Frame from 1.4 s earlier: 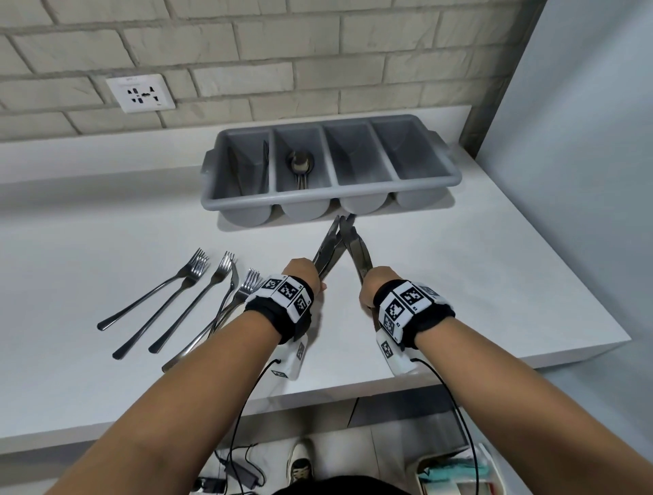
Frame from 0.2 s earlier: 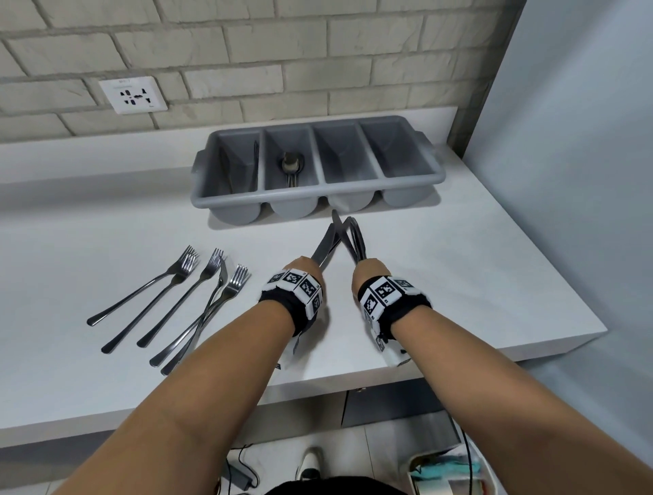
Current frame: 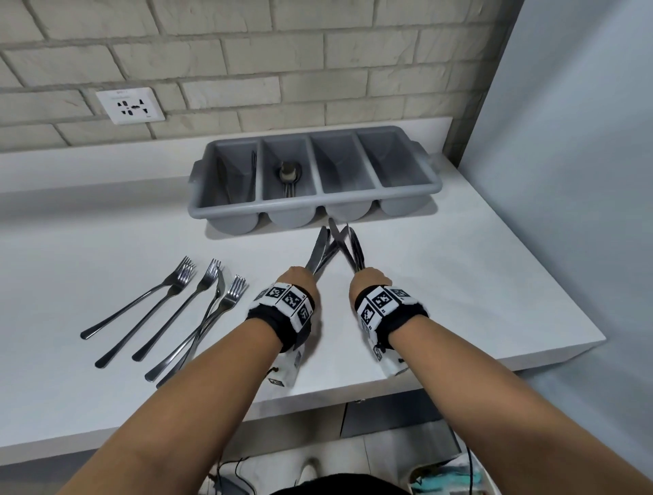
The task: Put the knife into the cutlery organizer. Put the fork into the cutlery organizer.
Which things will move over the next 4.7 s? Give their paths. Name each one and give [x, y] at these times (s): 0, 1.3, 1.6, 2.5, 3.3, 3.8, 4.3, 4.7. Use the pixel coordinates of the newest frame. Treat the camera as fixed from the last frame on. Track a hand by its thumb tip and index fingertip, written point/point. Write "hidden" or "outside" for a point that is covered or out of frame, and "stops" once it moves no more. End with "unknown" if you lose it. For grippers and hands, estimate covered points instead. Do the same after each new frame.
bunch of table knives: [319, 255] [330, 247] [331, 176] [333, 169] [335, 180] stops
bunch of table knives: [353, 251] [381, 230] [384, 166] [350, 166] [344, 184] stops
steel fork: [138, 300] [138, 300] [138, 300] [138, 300] [138, 300] [149, 295] [160, 290] [175, 291]
steel fork: [147, 315] [147, 315] [147, 315] [147, 315] [147, 315] [152, 307] [157, 299] [166, 299]
steel fork: [202, 326] [202, 326] [202, 326] [202, 326] [202, 326] [202, 326] [202, 326] [221, 315]
left hand: [301, 287]/[301, 288] [334, 253]/[336, 262] [334, 181]/[336, 189] [334, 170]/[334, 178] [336, 165]/[337, 170] [261, 173]/[264, 171] [178, 297]/[149, 295] [179, 295]/[169, 298]
right hand: [362, 286]/[365, 280] [389, 258]/[380, 254] [381, 195]/[381, 194] [349, 173]/[345, 184] [346, 178]/[345, 178] [300, 176]/[290, 165] [224, 283]/[240, 268] [229, 279]/[233, 284]

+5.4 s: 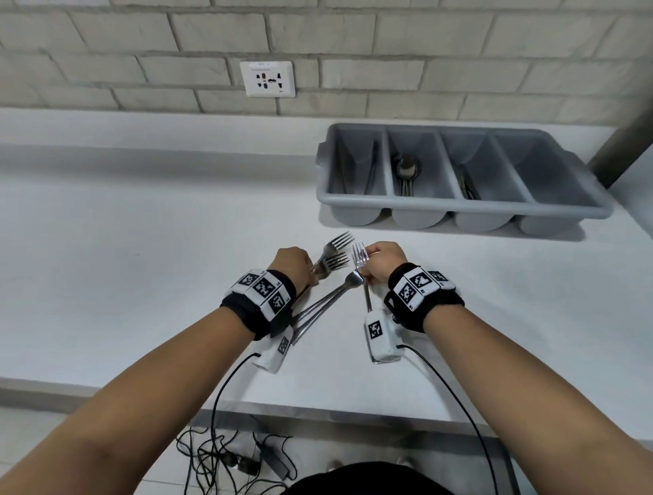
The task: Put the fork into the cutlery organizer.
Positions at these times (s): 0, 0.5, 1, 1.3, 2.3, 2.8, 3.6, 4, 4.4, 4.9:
steel fork: [309, 270] [317, 268] [323, 254] [325, 254] [344, 191] [366, 199] [436, 193] [457, 196] [464, 197] [472, 201]
steel fork: [308, 275] [315, 271] [322, 256] [324, 257] [343, 193] [366, 199] [445, 193] [469, 195] [477, 197] [485, 201]
steel fork: [309, 284] [317, 275] [323, 259] [326, 260] [344, 196] [367, 201] [441, 196] [463, 199] [471, 201] [479, 205]
steel fork: [367, 296] [360, 284] [349, 269] [348, 263] [349, 187] [376, 188] [468, 171] [487, 175] [498, 175] [506, 181]
steel fork: [326, 301] [322, 286] [323, 262] [324, 263] [343, 196] [368, 199] [453, 193] [477, 196] [486, 194] [484, 170]
left hand: [320, 276]/[306, 272] [316, 266]/[313, 272] [336, 242]/[339, 246] [339, 239]/[341, 237] [349, 186]/[356, 184] [371, 190]/[379, 196] [451, 192]/[467, 198] [473, 183]/[478, 162] [464, 171]/[481, 176] [474, 162]/[479, 164]
right hand: [361, 277]/[357, 263] [355, 262]/[353, 244] [348, 231]/[353, 222] [350, 225]/[356, 220] [362, 214]/[346, 241] [364, 221]/[366, 236] [449, 205]/[438, 220] [468, 212]/[456, 228] [474, 208]/[470, 222] [478, 211]/[471, 222]

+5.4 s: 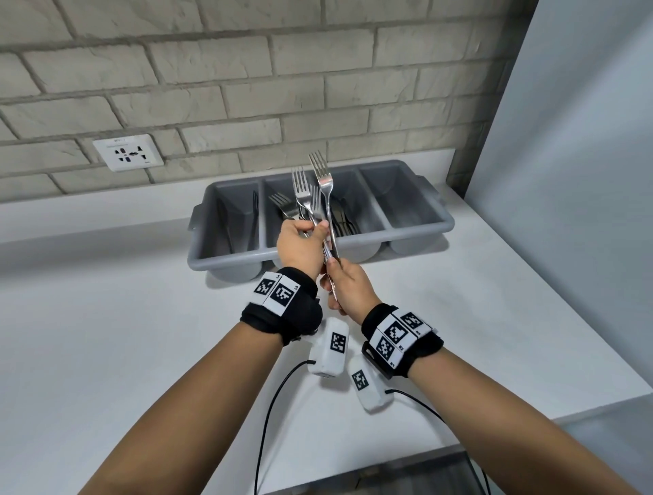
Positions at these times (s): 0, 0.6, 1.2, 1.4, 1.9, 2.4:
steel fork: [321, 237] [344, 231] [324, 232] [318, 229] [318, 234] [337, 231]
steel fork: [323, 239] [346, 235] [326, 234] [319, 231] [319, 236] [338, 233]
steel fork: [325, 242] [348, 240] [327, 236] [320, 234] [320, 238] [339, 235]
steel fork: [331, 227] [355, 218] [330, 220] [321, 221] [319, 230] [339, 227]
steel fork: [309, 235] [279, 196] [313, 221] [316, 229] [318, 236] [337, 233]
left hand: [326, 217]/[314, 224] [268, 185]/[278, 181] [302, 204]/[316, 199] [309, 201]/[313, 204] [301, 207]/[327, 220] [326, 206]/[346, 215]
right hand: [332, 257]/[323, 275] [346, 251]/[339, 266] [330, 259]/[327, 269] [326, 259]/[320, 270] [333, 262]/[321, 280] [348, 246]/[335, 273]

